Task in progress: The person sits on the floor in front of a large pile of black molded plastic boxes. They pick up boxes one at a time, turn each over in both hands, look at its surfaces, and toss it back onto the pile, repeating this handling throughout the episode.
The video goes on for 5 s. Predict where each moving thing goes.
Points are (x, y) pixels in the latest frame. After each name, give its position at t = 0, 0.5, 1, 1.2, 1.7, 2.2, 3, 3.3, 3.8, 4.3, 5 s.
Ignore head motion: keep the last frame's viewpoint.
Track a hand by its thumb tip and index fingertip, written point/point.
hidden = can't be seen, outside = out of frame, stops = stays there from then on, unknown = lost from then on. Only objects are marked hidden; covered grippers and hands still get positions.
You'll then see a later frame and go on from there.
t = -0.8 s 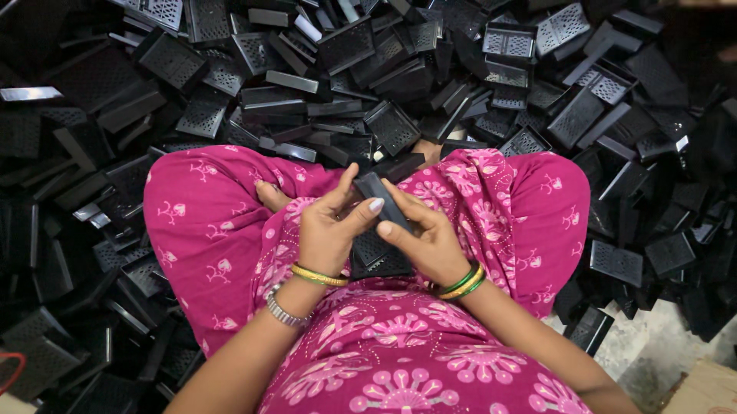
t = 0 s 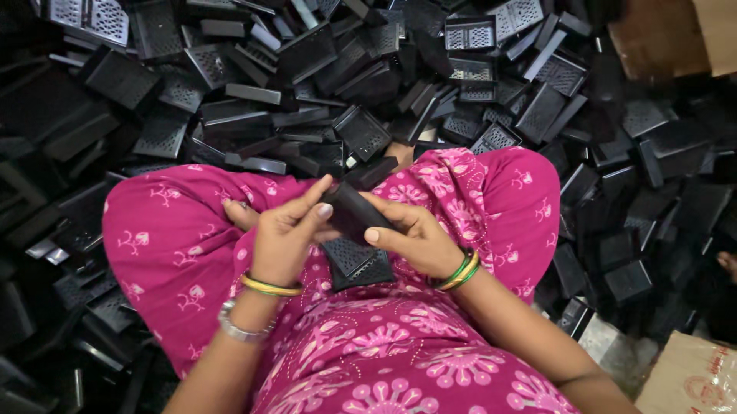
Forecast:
black plastic box: (355, 214) (423, 105) hidden hidden hidden hidden hidden hidden hidden hidden hidden
black perforated plastic box: hidden hidden (456, 138) (452, 173) (393, 217) (386, 167) (359, 203) (363, 200) (361, 218) (360, 205) (367, 230)
black perforated plastic box: hidden hidden hidden hidden (354, 214) (345, 215) (344, 218) (341, 217) (352, 231) (348, 219) (356, 237)
left hand: (327, 210)/(329, 180) (328, 235)/(312, 209) (318, 137)/(318, 138) (319, 128)/(316, 128) (332, 190)/(321, 200) (314, 192)/(334, 185) (326, 202)/(329, 171) (325, 202)/(323, 171) (349, 215)/(342, 179) (344, 211)/(332, 179) (356, 229)/(343, 199)
right hand: (369, 235)/(353, 195) (411, 110)/(445, 85) (470, 129)/(467, 109) (446, 197)/(456, 167) (390, 201)/(374, 181) (382, 211)/(392, 182) (372, 214)/(358, 179) (373, 219)/(360, 186) (371, 231)/(357, 195) (368, 231)/(359, 190) (364, 258)/(357, 210)

